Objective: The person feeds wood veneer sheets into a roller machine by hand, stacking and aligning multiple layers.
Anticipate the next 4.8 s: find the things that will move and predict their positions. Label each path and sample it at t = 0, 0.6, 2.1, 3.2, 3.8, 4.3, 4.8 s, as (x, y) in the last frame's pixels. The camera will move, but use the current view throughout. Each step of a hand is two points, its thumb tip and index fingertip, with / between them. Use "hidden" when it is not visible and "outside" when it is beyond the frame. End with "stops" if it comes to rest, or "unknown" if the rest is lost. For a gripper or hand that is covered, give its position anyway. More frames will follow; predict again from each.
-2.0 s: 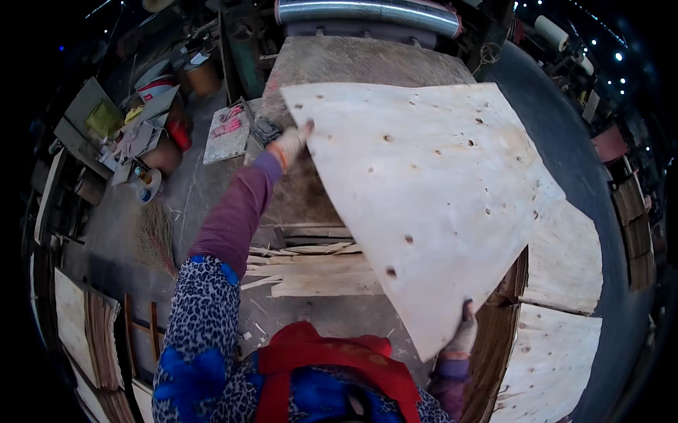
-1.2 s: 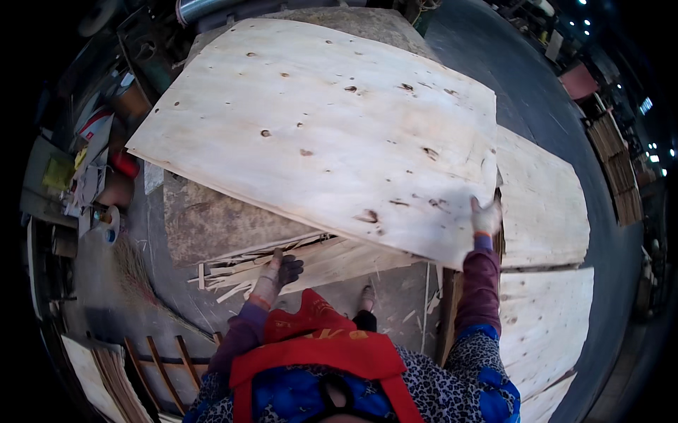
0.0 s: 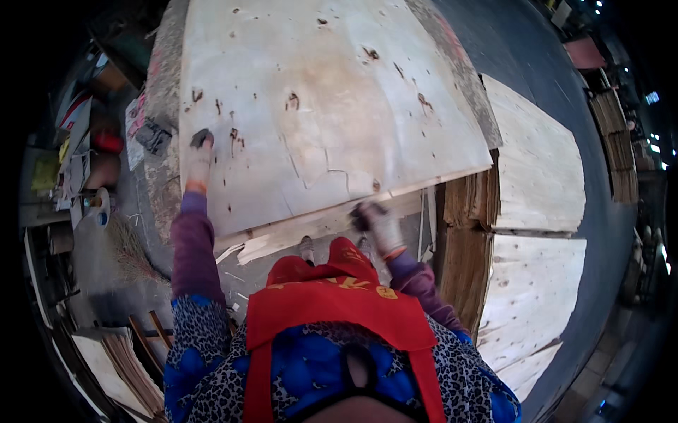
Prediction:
large knotted veneer sheets: (318, 90) (416, 104) (355, 142) (450, 223) (427, 192) (398, 170) (387, 154)
left hand: (205, 139)/(206, 135) (262, 224)/(276, 232) (192, 153)/(193, 150) (252, 286)/(264, 288) (239, 297)/(251, 299) (242, 277)/(250, 276) (243, 260)/(242, 257)
right hand: (365, 208)/(359, 210) (465, 147)/(456, 150) (458, 90)/(449, 88) (485, 218)/(484, 209) (480, 214)/(478, 208) (486, 213)/(478, 206) (484, 212)/(474, 204)

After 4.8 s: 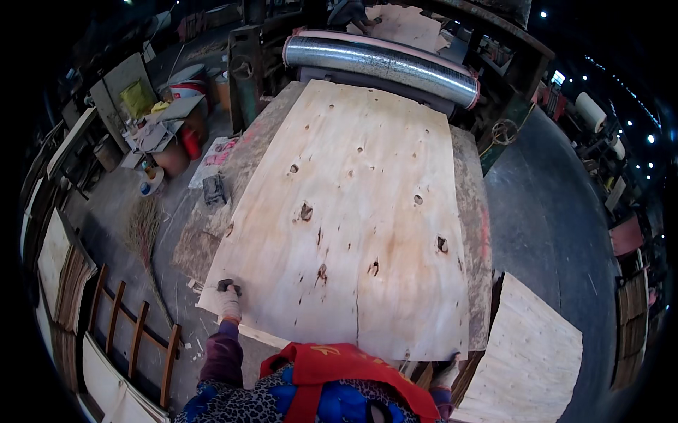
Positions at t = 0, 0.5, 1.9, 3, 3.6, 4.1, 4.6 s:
large knotted veneer sheets: (355, 206) (357, 203) (473, 254) stops
left hand: (231, 284)/(232, 282) (240, 281)/(242, 279) (411, 392)/(438, 375) outside outside unknown
right hand: (461, 355)/(455, 348) (451, 354)/(444, 347) outside outside outside unknown

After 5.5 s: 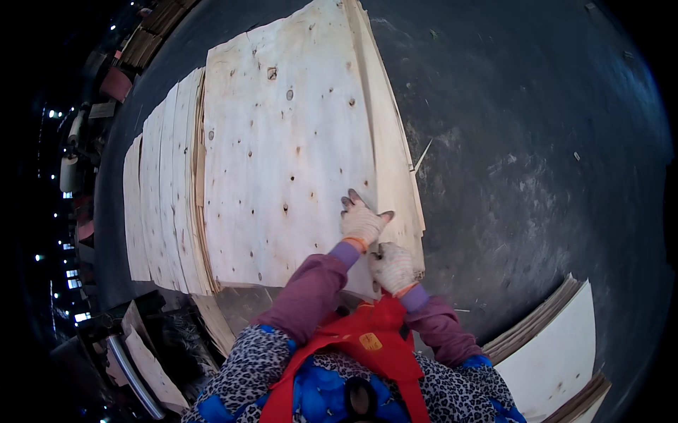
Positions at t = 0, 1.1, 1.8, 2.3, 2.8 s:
bundle of pale veneer sheets: (291, 148) (275, 166) (270, 178) (267, 182) (259, 236)
left hand: (389, 215)/(347, 191) (216, 230)/(219, 212) (228, 289)/(240, 290) (248, 275)/(263, 276) (262, 346)/(272, 340)
right hand: (374, 255)/(381, 255) (256, 239)/(250, 208) (227, 239)/(220, 224) (228, 240)/(219, 225) (244, 310)/(231, 291)

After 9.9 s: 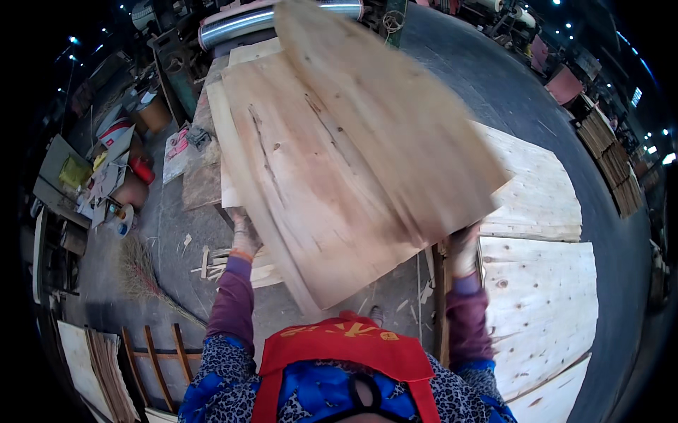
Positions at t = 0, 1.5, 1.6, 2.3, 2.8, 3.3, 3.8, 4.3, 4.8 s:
large knotted veneer sheets: (229, 190) (229, 190) (229, 190) (229, 190) (229, 190) (224, 141) (226, 145) hidden hidden
bundle of pale veneer sheets: (355, 153) (325, 134) (330, 138) (322, 157) (359, 97) (321, 127) (324, 137) (292, 116) (482, 167)
left hand: (231, 209)/(259, 202) (221, 215)/(221, 221) (222, 218)/(230, 224) (194, 207)/(225, 196) (241, 165)/(249, 159) (227, 160)/(231, 164) (248, 183)/(253, 185) (280, 183)/(284, 186) (270, 255)/(279, 259)
right hand: (477, 215)/(463, 195) (439, 225)/(433, 225) (442, 224)/(437, 228) (318, 264)/(308, 220) (371, 178)/(379, 156) (323, 208)/(313, 187) (334, 214)/(314, 194) (278, 182)/(266, 170) (309, 246)/(309, 227)

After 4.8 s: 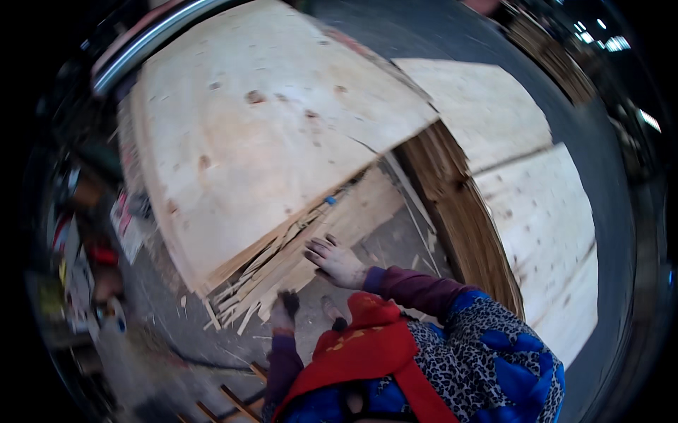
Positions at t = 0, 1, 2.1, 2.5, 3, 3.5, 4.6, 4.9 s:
veneer sheets with tan underside: (535, 222) (552, 225) (610, 243) (584, 210) (565, 207) (574, 202) (573, 262) (545, 309)
left hand: (276, 292)/(287, 291) (438, 250)/(432, 254) (552, 281)/(546, 261) (512, 217)/(501, 215) (493, 220)/(477, 224) (506, 216)/(495, 224) (421, 343)/(397, 335) (365, 412)/(346, 391)
right hand: (320, 273)/(309, 254) (519, 318)/(511, 319) (557, 262)/(566, 263) (539, 227)/(541, 220) (523, 246)/(512, 246) (538, 236)/(528, 235) (471, 292)/(465, 284) (465, 278)/(458, 270)

